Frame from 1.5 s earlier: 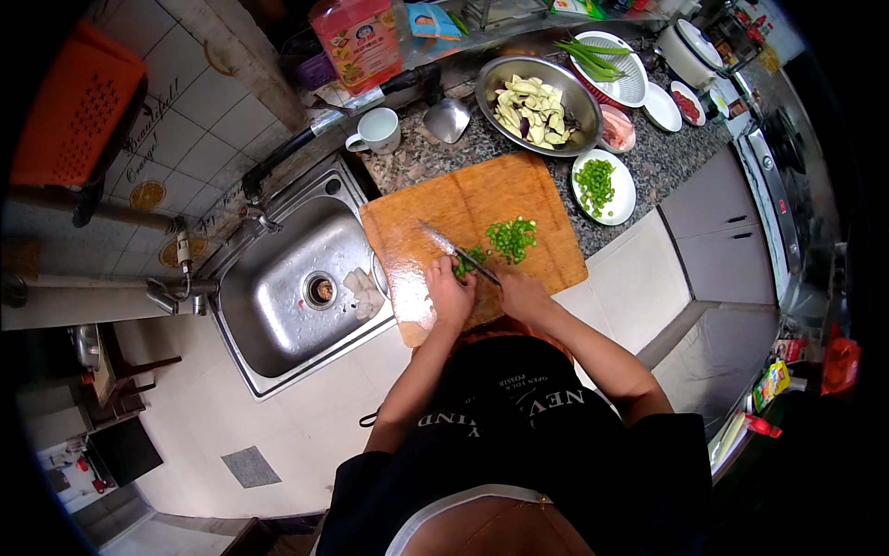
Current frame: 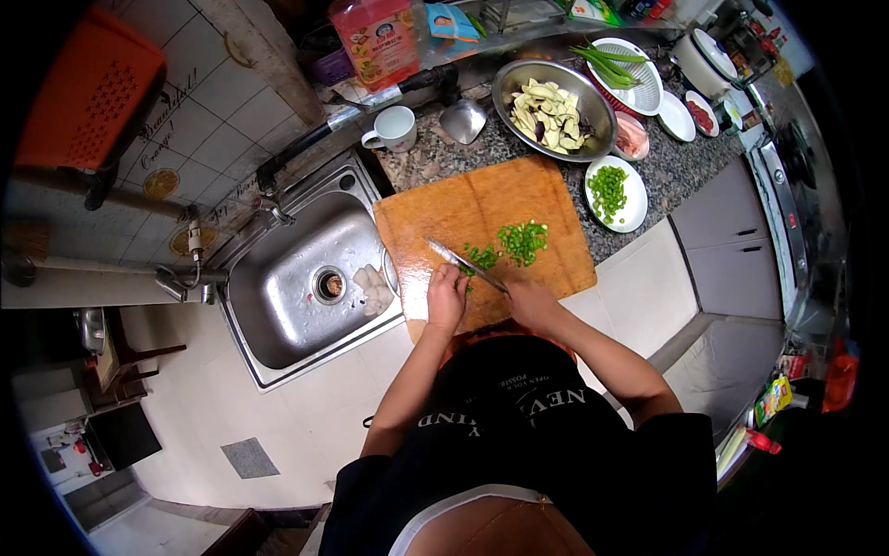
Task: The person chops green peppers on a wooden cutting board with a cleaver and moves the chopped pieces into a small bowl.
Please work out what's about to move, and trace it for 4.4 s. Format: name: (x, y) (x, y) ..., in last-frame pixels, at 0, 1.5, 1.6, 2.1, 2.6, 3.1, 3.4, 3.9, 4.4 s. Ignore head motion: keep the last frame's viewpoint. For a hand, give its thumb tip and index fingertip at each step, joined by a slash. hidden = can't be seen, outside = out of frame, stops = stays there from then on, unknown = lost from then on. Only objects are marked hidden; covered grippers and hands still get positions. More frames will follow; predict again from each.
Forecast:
steel cleaver with wooden handle: (464, 263) (448, 251) (452, 252) (446, 250) (443, 258) (437, 255) (510, 226) (569, 246) (523, 254)
chopped green pepper pieces: (521, 242) (521, 242) (521, 242) (521, 242) (521, 242) (521, 242) (521, 242) (565, 220) (547, 210)
left hand: (465, 279)/(461, 277) (465, 280)/(462, 279) (465, 280)/(461, 280) (462, 286)/(462, 283) (461, 286)/(458, 285) (460, 286)/(458, 285) (461, 280)/(453, 267) (494, 249)/(464, 231) (528, 243)/(491, 214)
right hand: (511, 296)/(508, 289) (490, 288)/(487, 275) (494, 290)/(494, 277) (492, 283)/(489, 275) (492, 290)/(484, 281) (479, 283)/(478, 276) (539, 271)/(538, 273) (581, 284)/(579, 285) (542, 292)/(546, 297)

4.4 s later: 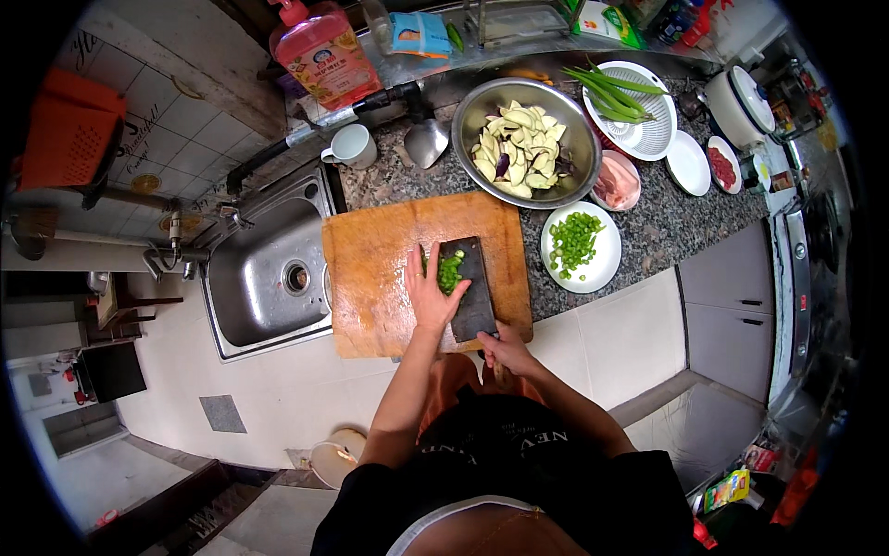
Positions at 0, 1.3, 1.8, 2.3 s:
steel cleaver with wooden handle: (468, 291) (580, 277) (608, 277) (607, 282)
chopped green pepper pieces: (449, 271) (597, 239) (596, 227) (562, 226)
left hand: (471, 282)/(437, 246) (598, 249)/(597, 230) (590, 235)/(591, 226) (601, 239)/(603, 233)
right hand: (478, 334)/(482, 339) (570, 318)/(568, 323) (597, 318)/(599, 325) (599, 328)/(598, 330)

